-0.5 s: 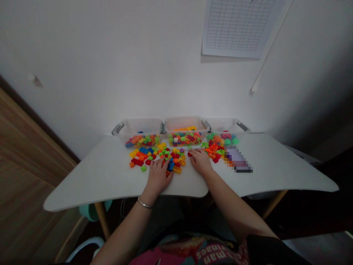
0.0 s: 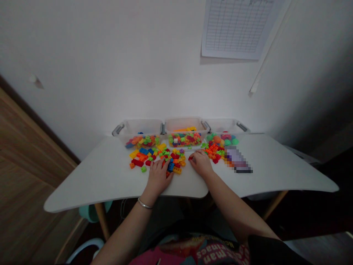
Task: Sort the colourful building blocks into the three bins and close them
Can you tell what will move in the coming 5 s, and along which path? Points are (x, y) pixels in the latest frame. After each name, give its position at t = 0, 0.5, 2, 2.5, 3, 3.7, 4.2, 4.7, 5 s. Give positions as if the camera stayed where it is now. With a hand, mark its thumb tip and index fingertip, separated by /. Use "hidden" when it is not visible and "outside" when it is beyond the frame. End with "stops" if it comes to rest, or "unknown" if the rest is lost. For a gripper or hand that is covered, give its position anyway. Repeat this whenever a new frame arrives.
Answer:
small purple block: (182, 152) (182, 152) (182, 152) (183, 153) (184, 154) (189, 152) (196, 128) hidden hidden
right hand: (191, 160)/(190, 159) (193, 154)/(191, 150) (196, 129)/(196, 130) (184, 153)/(179, 149) (184, 153)/(181, 151) (188, 153)/(187, 149) (197, 128)/(195, 126) (192, 127)/(192, 124) (193, 127)/(193, 124)

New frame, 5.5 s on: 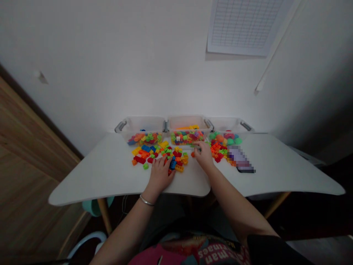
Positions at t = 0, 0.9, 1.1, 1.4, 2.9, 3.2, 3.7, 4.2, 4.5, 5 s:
small lime green block: (185, 155) (185, 155) (185, 155) (185, 155) (185, 155) (187, 155) (189, 154) (191, 155) (193, 148) (199, 124)
right hand: (195, 149)/(192, 145) (194, 158)/(192, 156) (193, 158)/(191, 155) (194, 157)/(191, 152) (196, 136)/(194, 135) (192, 154)/(181, 152) (194, 157)/(185, 153) (193, 157)/(189, 153) (194, 150)/(191, 145) (199, 124)/(200, 124)

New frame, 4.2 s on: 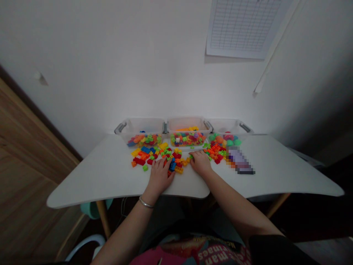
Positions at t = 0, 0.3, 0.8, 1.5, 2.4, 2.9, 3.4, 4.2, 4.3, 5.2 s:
small lime green block: (191, 157) (193, 149) (199, 126) hidden hidden hidden hidden hidden hidden hidden
small yellow block: (188, 160) (188, 160) (188, 160) (188, 160) (188, 160) (191, 161) (200, 142) hidden hidden hidden
right hand: (193, 159)/(189, 154) (194, 152)/(191, 147) (199, 125)/(200, 125) (203, 127)/(198, 125) (189, 162)/(185, 159) (191, 162)/(189, 161) (200, 144)/(198, 140) (198, 131)/(196, 128) (197, 141)/(196, 136) (200, 155)/(203, 149)

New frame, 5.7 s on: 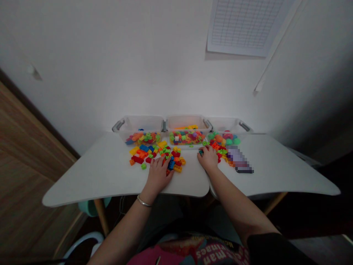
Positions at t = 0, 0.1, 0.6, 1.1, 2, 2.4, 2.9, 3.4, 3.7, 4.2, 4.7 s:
dark teal block: (201, 152) (201, 152) (190, 153) hidden hidden hidden hidden hidden hidden hidden hidden
long orange block: hidden hidden hidden hidden (206, 156) (204, 155) (196, 149) (187, 150) stops
right hand: (199, 153)/(200, 150) (200, 153)/(201, 150) (187, 154)/(188, 151) (188, 152)/(187, 148) (202, 155)/(205, 149) (200, 155)/(202, 149) (191, 149)/(193, 143) (206, 154)/(210, 145) (212, 157)/(217, 150) (211, 157)/(219, 150) (209, 158)/(212, 149)

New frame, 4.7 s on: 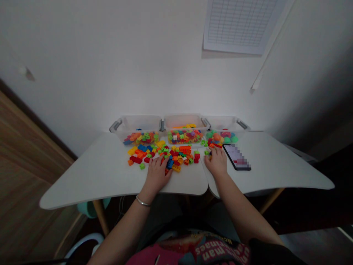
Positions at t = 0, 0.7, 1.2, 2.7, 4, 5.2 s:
handful of mixed colour blocks: (213, 150) (211, 149) (206, 150) (203, 155) stops
small yellow-orange block: hidden hidden hidden hidden (207, 152) (203, 125)
right hand: (207, 156)/(210, 148) (205, 152)/(209, 146) (203, 150)/(205, 143) (208, 151)/(206, 147) (207, 151)/(206, 153) (203, 124)/(203, 123)

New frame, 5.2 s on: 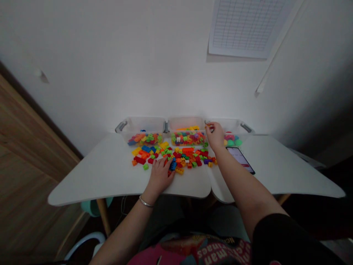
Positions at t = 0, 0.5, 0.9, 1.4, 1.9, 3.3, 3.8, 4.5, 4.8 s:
long red block: (205, 154) (205, 154) (205, 154) (206, 154) (206, 154) (206, 154) (213, 128) (192, 129) hidden
right hand: (208, 126)/(207, 125) (207, 129)/(204, 125) (212, 132)/(210, 129) (204, 156)/(205, 152) (205, 156)/(206, 153) (205, 154)/(203, 153) (213, 133)/(212, 131) (192, 132)/(193, 128) (201, 131)/(198, 127)

